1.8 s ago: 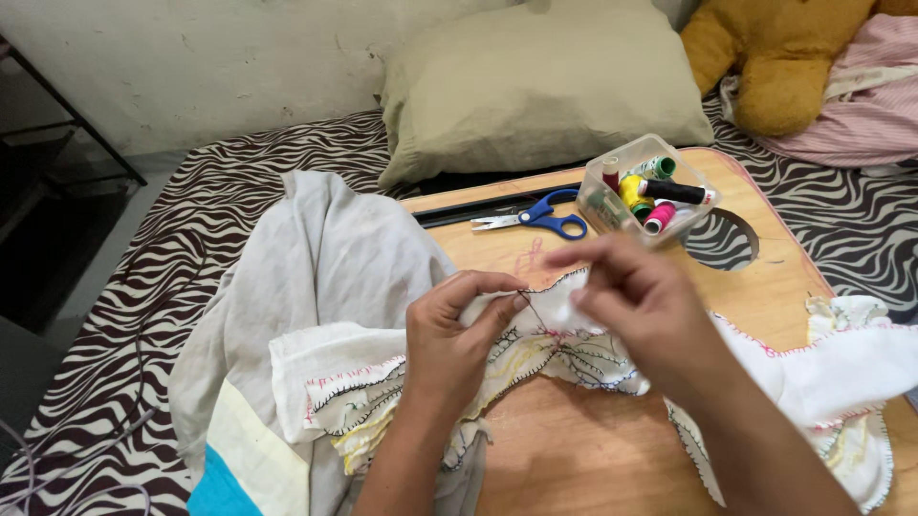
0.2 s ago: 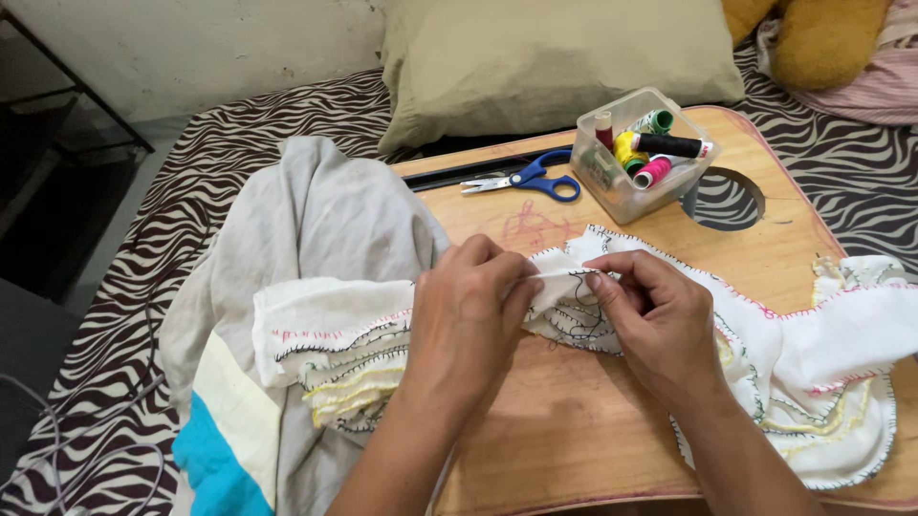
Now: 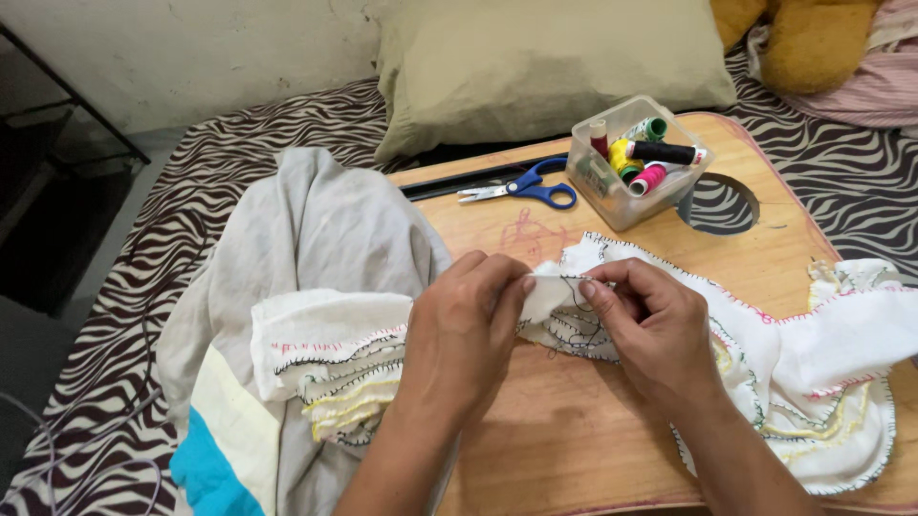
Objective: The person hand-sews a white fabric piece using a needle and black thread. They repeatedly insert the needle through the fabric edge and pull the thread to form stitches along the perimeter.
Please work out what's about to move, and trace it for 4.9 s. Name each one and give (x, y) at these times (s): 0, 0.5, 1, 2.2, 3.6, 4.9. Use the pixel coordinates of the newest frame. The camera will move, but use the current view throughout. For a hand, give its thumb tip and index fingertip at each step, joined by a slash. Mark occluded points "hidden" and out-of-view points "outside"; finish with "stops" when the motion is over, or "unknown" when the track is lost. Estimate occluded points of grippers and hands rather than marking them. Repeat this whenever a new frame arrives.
white stitched fabric: (567, 315) (613, 312) (606, 308) (598, 268) (589, 268) (536, 317)
needle with black thread: (581, 278) (692, 144) hidden (531, 277) (491, 318) (521, 272)
left hand: (531, 283)/(522, 281) (524, 287)/(515, 279) (523, 289)/(514, 281) (506, 270)/(491, 263) (495, 269)/(493, 262) (505, 272)/(499, 258)
right hand: (589, 288)/(591, 285) (713, 142)/(665, 139) unknown

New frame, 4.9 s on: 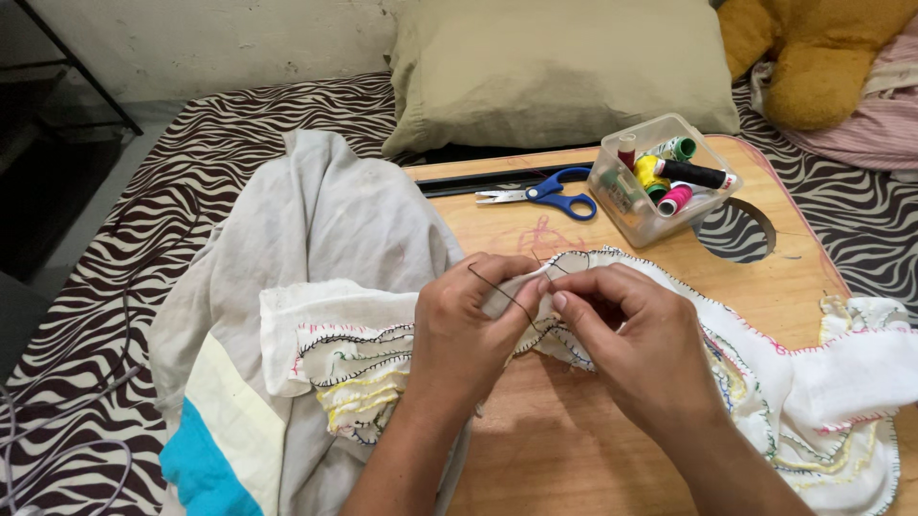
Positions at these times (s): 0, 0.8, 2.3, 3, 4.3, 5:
white stitched fabric: (567, 330) (599, 320) (577, 338) (599, 327) (587, 346) (575, 346)
needle with black thread: (548, 282) (647, 187) (566, 265) (663, 229) (554, 272) (542, 272)
right hand: (561, 300)/(556, 285) (688, 160)/(673, 171) (574, 274)/(577, 266) (659, 235)/(664, 237) (568, 273)/(564, 257) (544, 292)/(551, 275)

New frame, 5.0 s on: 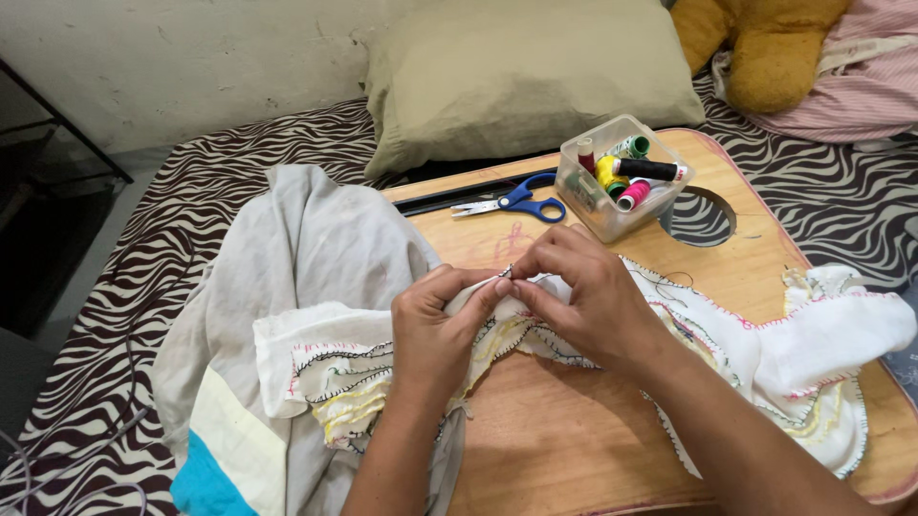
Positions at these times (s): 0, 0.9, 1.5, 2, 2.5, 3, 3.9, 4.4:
white stitched fabric: (545, 337) (602, 313) (659, 320) (659, 320) (659, 320) (659, 320) (583, 334) (583, 314)
needle with black thread: (511, 272) (702, 276) (708, 268) (693, 253) (746, 234) (760, 167) (543, 255) (596, 250)
left hand: (504, 285)/(500, 273) (474, 268)/(467, 268) (632, 205)/(622, 209) (526, 173)/(533, 212) (514, 191)/(514, 229) (572, 253)/(564, 271) (501, 285)/(494, 274) (468, 301)/(460, 267)
right hand: (514, 290)/(520, 274) (699, 199)/(687, 201) (663, 193)/(656, 200) (689, 254)/(683, 260) (704, 240)/(714, 239) (782, 146)/(770, 160) (570, 246)/(552, 253) (608, 263)/(591, 265)

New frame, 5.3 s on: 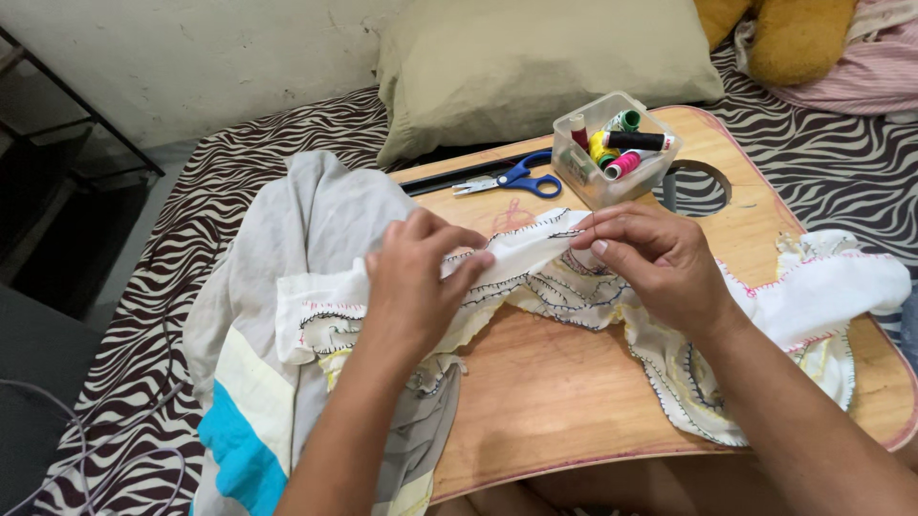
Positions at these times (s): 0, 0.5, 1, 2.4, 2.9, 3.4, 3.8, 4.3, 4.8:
white stitched fabric: (552, 280) (554, 282) (560, 287) (585, 275) (575, 276) (589, 258) (576, 233) (576, 277) (574, 273)
needle with black thread: (591, 229) (596, 232) (597, 234) hidden hidden (430, 299) (529, 274) (467, 281) (390, 289)
left hand: (487, 264)/(476, 248) (492, 273)/(469, 260) (511, 277)/(501, 244) (498, 247)/(491, 238) (509, 252)/(501, 241) (497, 261)/(486, 252) (501, 246)/(492, 238) (483, 245)/(477, 240) (506, 257)/(501, 249)

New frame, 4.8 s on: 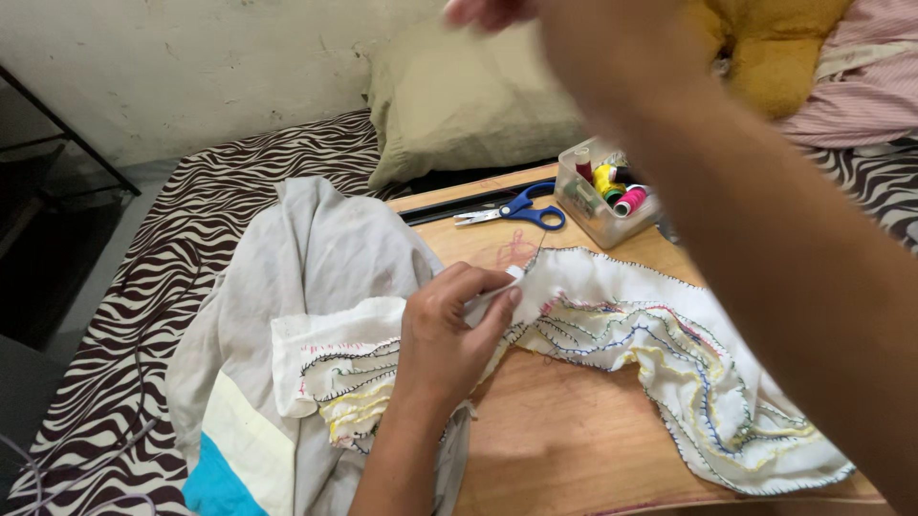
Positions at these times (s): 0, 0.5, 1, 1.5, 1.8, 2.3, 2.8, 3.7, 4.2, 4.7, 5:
white stitched fabric: (588, 312) (584, 313) (558, 265) (549, 270) (549, 267) (540, 325) (546, 331) (576, 311) (576, 309) (546, 329) (557, 318)
needle with black thread: (397, 333) (293, 350) (518, 281) (517, 284) (515, 285) (513, 280) (495, 235) (696, 189) (616, 211) (525, 265) (547, 245)
left hand: (514, 294)/(508, 284) (516, 300)/(508, 284) (495, 277)/(486, 269) (491, 277)/(484, 271) (491, 278)/(484, 272) (494, 282)/(491, 269) (499, 278)/(495, 267) (506, 279)/(500, 268) (502, 274)/(496, 264) (499, 277)/(492, 266) (501, 280)/(493, 271)
right hand: (479, 23)/(474, 41) (345, 345)/(341, 349) (536, 312)/(532, 311) (540, 313)/(536, 311) (538, 313)/(534, 313) (528, 302)/(526, 303) (502, 254)/(502, 255) (800, 65)/(763, 95) (604, 206)/(610, 190) (524, 275)/(524, 271) (548, 249)/(553, 252)

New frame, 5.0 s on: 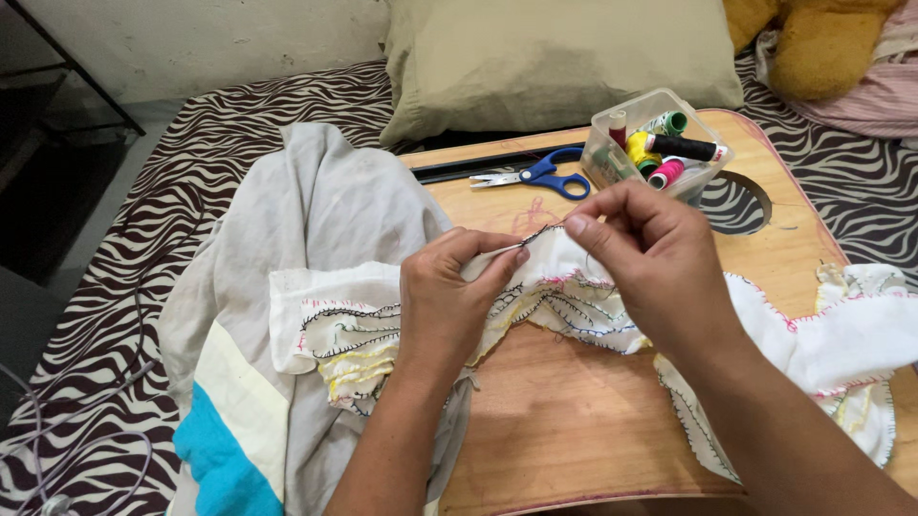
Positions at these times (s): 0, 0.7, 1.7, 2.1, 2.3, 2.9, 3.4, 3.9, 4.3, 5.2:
white stitched fabric: (577, 298) (599, 295) (570, 313) (568, 308) (567, 306) (609, 298) (602, 291) (594, 253) (580, 244) (557, 307)
needle with black thread: (574, 219) (714, 143) (554, 243) (588, 213) (588, 213) hidden hidden (518, 270) (528, 257) (510, 229)
left hand: (521, 253)/(512, 243) (524, 255)/(515, 249) (524, 260)/(519, 247) (499, 252)/(490, 239) (505, 254)/(495, 244) (519, 261)/(515, 253) (518, 258)/(518, 236) (504, 248)/(494, 241) (508, 247)/(497, 242) (516, 257)/(512, 240)
right hand: (575, 224)/(579, 227) (650, 159)/(658, 169) (553, 250)/(536, 232) (563, 238)/(560, 237) (562, 242)/(561, 237) outside (336, 289)/(296, 275) (526, 311)/(510, 294) (543, 290)/(529, 279) (530, 254)/(523, 236)

